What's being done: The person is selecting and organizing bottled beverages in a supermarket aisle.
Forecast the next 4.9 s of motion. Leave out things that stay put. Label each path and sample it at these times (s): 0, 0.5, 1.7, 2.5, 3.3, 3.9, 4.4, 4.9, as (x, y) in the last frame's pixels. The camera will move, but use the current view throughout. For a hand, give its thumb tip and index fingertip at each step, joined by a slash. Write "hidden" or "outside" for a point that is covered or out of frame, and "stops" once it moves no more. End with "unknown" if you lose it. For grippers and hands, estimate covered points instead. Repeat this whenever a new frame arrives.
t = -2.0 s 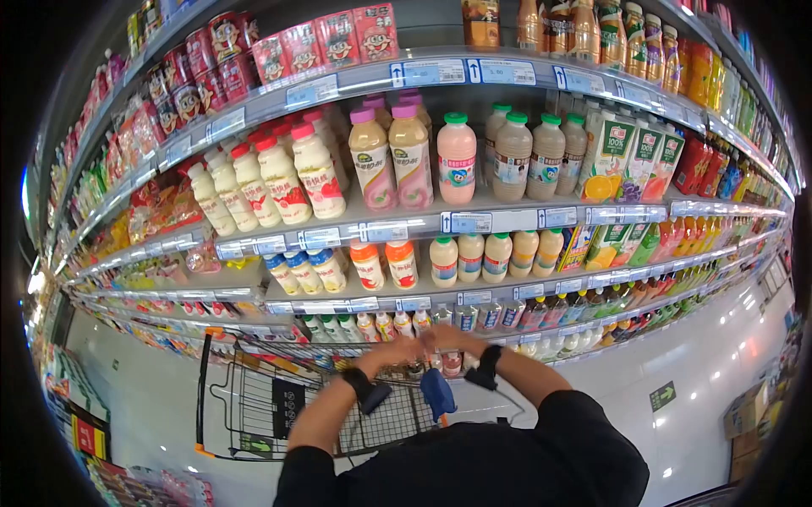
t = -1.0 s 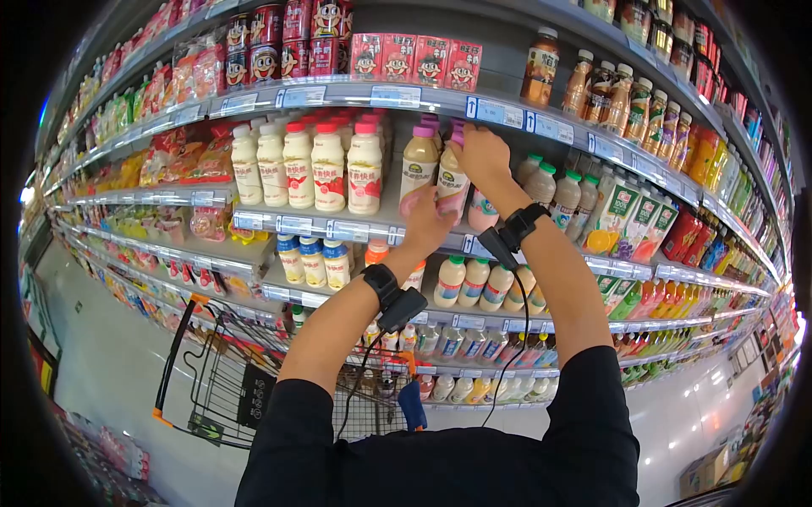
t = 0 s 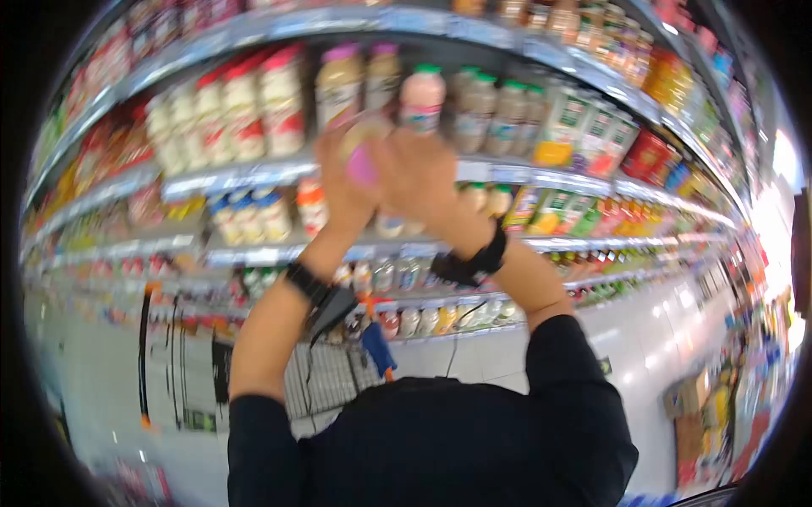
purple-capped milk tea bottle: (364, 150) (373, 292) (317, 386) hidden (325, 397) (328, 397) (328, 389) (328, 389)
left hand: (380, 158)/(359, 127) (388, 319)/(369, 276) (324, 395)/(316, 380) (328, 400)/(325, 392) (328, 403)/(325, 396) (331, 404)/(324, 396) (315, 290)/(315, 285) (328, 120)/(319, 109)
right hand: (361, 176)/(374, 145) (375, 302)/(390, 274) (326, 392)/(320, 371) (326, 400)/(321, 389) (347, 398)/(342, 387) (355, 400)/(356, 395) (333, 272)/(334, 263) (342, 132)/(370, 100)

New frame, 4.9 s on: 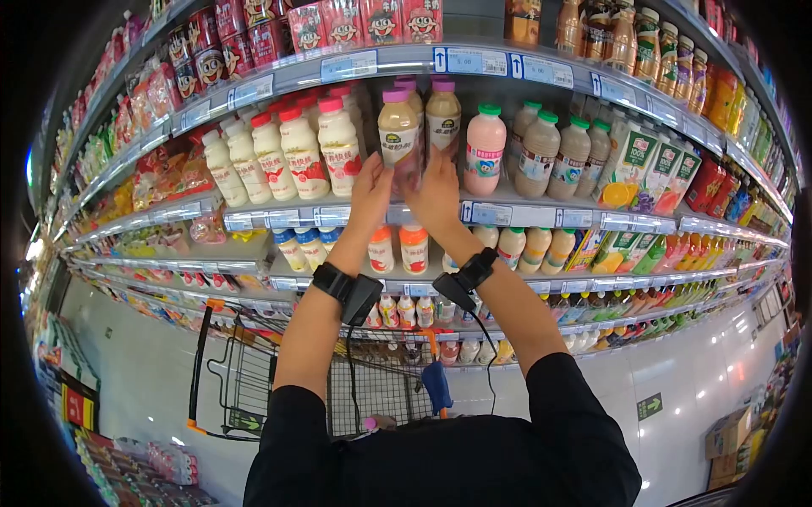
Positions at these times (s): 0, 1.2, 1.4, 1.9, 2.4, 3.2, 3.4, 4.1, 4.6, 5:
purple-capped milk tea bottle: (400, 139) (388, 173) (375, 229) (384, 299) (431, 330) (317, 389) (304, 400) (311, 425) stops
left hand: (388, 168)/(379, 154) (412, 195)/(381, 165) (389, 256)/(375, 206) (369, 340)/(386, 265) (437, 361)/(432, 327) (330, 400)/(326, 381) (310, 407)/(306, 397) (311, 427)/(313, 423) (312, 428)/(314, 418) (335, 428)/(336, 424)
right hand: (404, 179)/(431, 147) (399, 211)/(416, 168) (402, 291)/(404, 234) (411, 364)/(412, 313) (434, 324)/(436, 297) (311, 395)/(311, 382) (303, 406)/(303, 397) (310, 428)/(309, 418) (343, 412)/(347, 401) (373, 419)/(380, 411)

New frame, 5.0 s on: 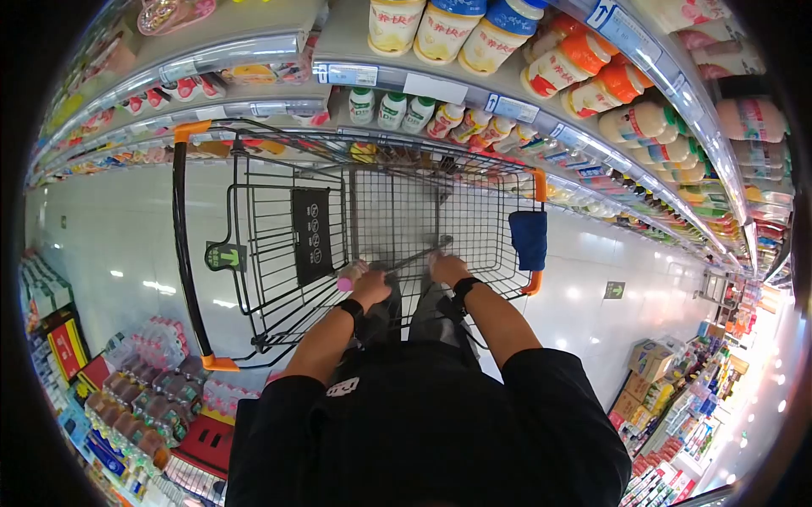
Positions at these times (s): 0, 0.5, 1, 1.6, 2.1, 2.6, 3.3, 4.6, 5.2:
purple-capped milk tea bottle: (436, 260) (380, 263) (369, 275) stops
purple-capped milk tea bottle: (718, 20) (718, 20) (718, 20) (718, 20) (718, 20) hidden hidden (583, 308) (459, 287)
left hand: (387, 287)/(383, 276) (388, 289)/(387, 282) (372, 292)/(370, 277) (374, 275)/(365, 269) (705, 155)/(713, 133) (724, 56)/(695, 11) unknown
right hand: (437, 271)/(440, 258) (384, 278)/(390, 264) (366, 290)/(365, 273) (426, 251)/(422, 224) (732, 135)/(742, 126) unknown

